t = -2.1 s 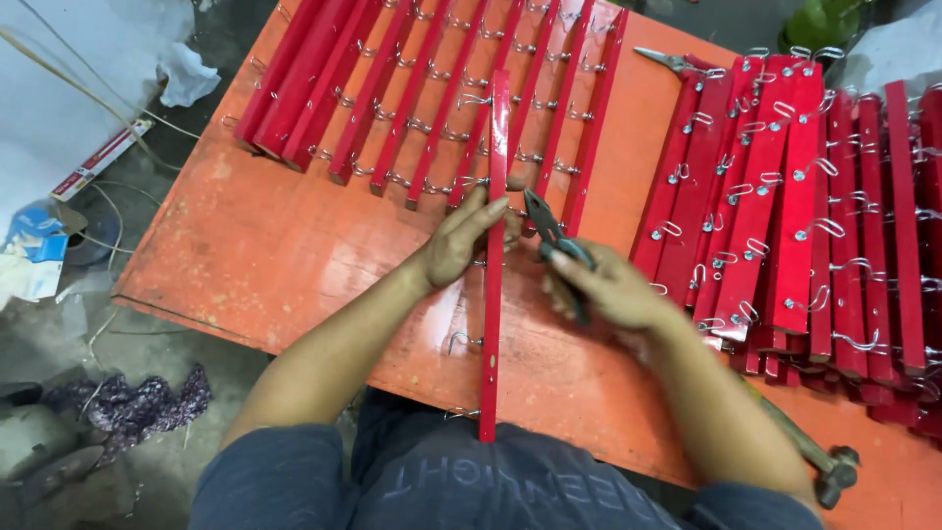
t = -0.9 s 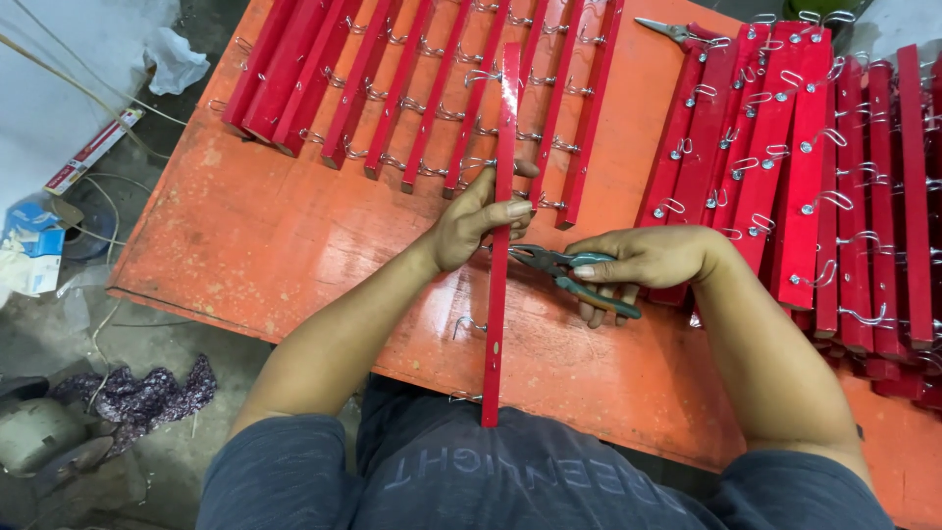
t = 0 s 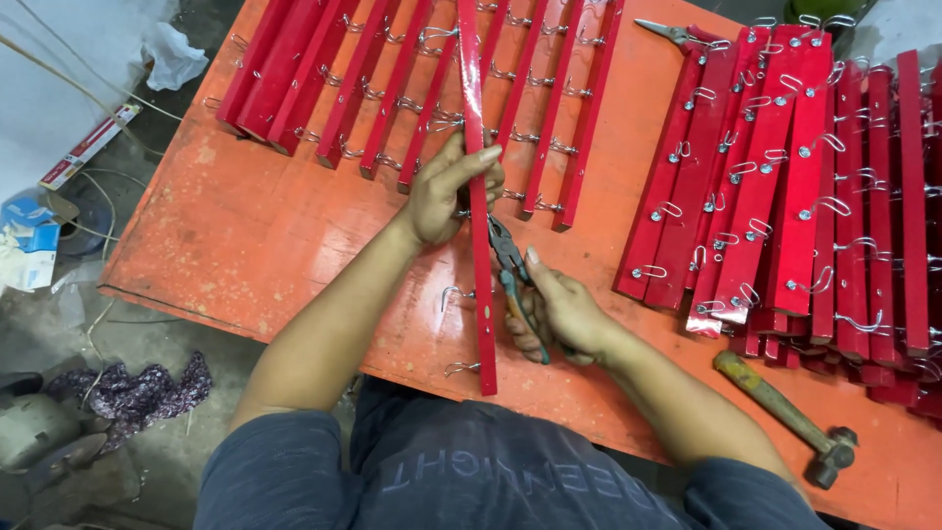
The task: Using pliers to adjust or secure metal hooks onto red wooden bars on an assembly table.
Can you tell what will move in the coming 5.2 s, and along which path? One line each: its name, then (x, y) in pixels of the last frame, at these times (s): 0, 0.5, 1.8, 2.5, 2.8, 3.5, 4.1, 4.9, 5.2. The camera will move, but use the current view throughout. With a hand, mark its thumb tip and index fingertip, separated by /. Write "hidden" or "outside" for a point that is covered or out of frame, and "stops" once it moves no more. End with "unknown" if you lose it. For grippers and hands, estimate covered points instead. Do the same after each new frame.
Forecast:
red wooden bar with metal hooks: (480, 211) (495, 194) (567, 183) (529, 175) (513, 181) (483, 224) (487, 234) (474, 235) (485, 233)
teal-handled pliers: (512, 275) (535, 224) (625, 160) (570, 130) (553, 134) (584, 183) (588, 187) (511, 247) (547, 209)
left hand: (490, 149)/(490, 140) (484, 96)/(496, 144) (548, 252)/(537, 209) (466, 52)/(499, 74) (515, 117)/(529, 102) (517, 168)/(509, 117) (515, 195)/(512, 148) (503, 173)/(493, 129) (518, 165)/(506, 128)
right hand: (514, 256)/(500, 306) (516, 256)/(508, 227) (571, 182)/(587, 189) (523, 182)/(545, 183) (505, 194)/(524, 180) (604, 187)/(583, 198) (605, 194)/(588, 221) (527, 220)/(512, 273) (534, 208)/(521, 225)

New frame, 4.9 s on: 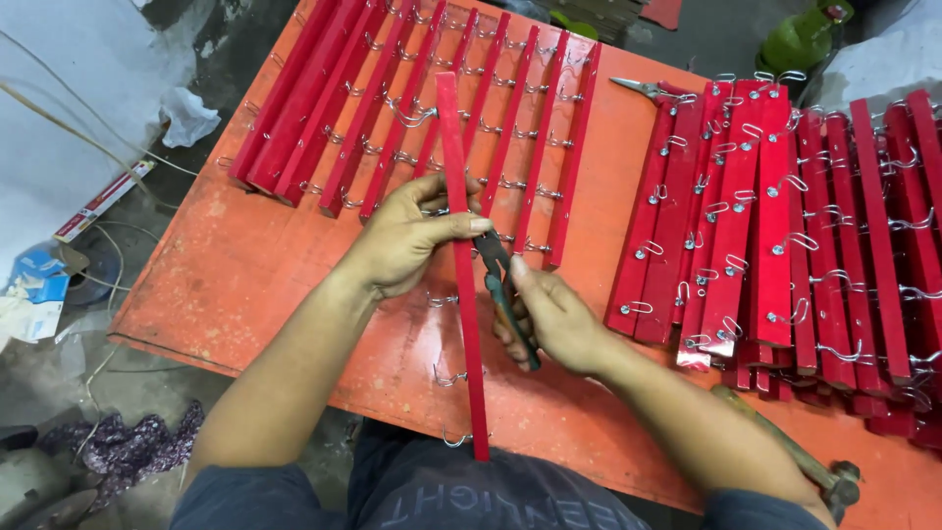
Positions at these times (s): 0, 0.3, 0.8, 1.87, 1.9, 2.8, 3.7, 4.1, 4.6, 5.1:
red wooden bar with metal hooks: (465, 277) (475, 275) (481, 274) (470, 280) (467, 281) (465, 282) (455, 275) (457, 261) (456, 162) (415, 106)
teal-handled pliers: (500, 287) (532, 252) (516, 234) (511, 233) (519, 229) (551, 136) (483, 196) (504, 223) (518, 167) (463, 57)
left hand: (489, 221)/(480, 181) (502, 214)/(491, 181) (417, 108)/(437, 90) (478, 114)/(477, 89) (476, 117)/(471, 92) (476, 138)/(467, 96) (457, 128)/(450, 94) (459, 98)/(454, 77) (358, 75)/(345, 21) (297, 145)/(284, 111)
right hand: (513, 263)/(502, 312) (520, 251)/(509, 266) (483, 278)/(494, 244) (488, 287)/(486, 247) (500, 270)/(499, 247) (558, 137)/(554, 169) (501, 157)/(485, 236) (494, 241)/(474, 251) (500, 237)/(534, 202) (483, 115)/(473, 63)

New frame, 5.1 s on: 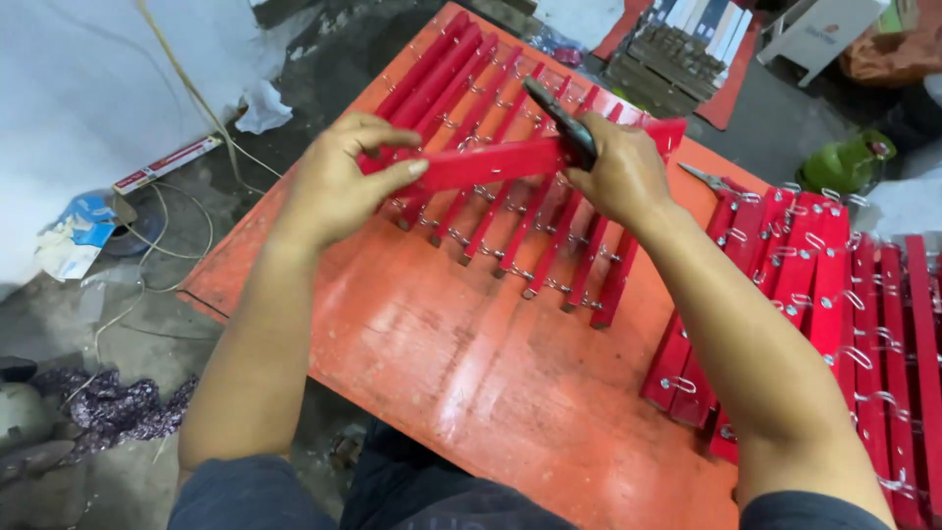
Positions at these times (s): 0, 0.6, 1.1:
red wooden bar with metal hooks: (523, 158) (452, 104) (426, 95)
teal-handled pliers: (567, 125) (464, 76) (430, 76)
left hand: (422, 170)/(419, 139) (406, 170)/(381, 163) (397, 153)/(375, 146)
right hand: (571, 178)/(574, 132) (480, 104)/(477, 82) (454, 97)/(441, 81)

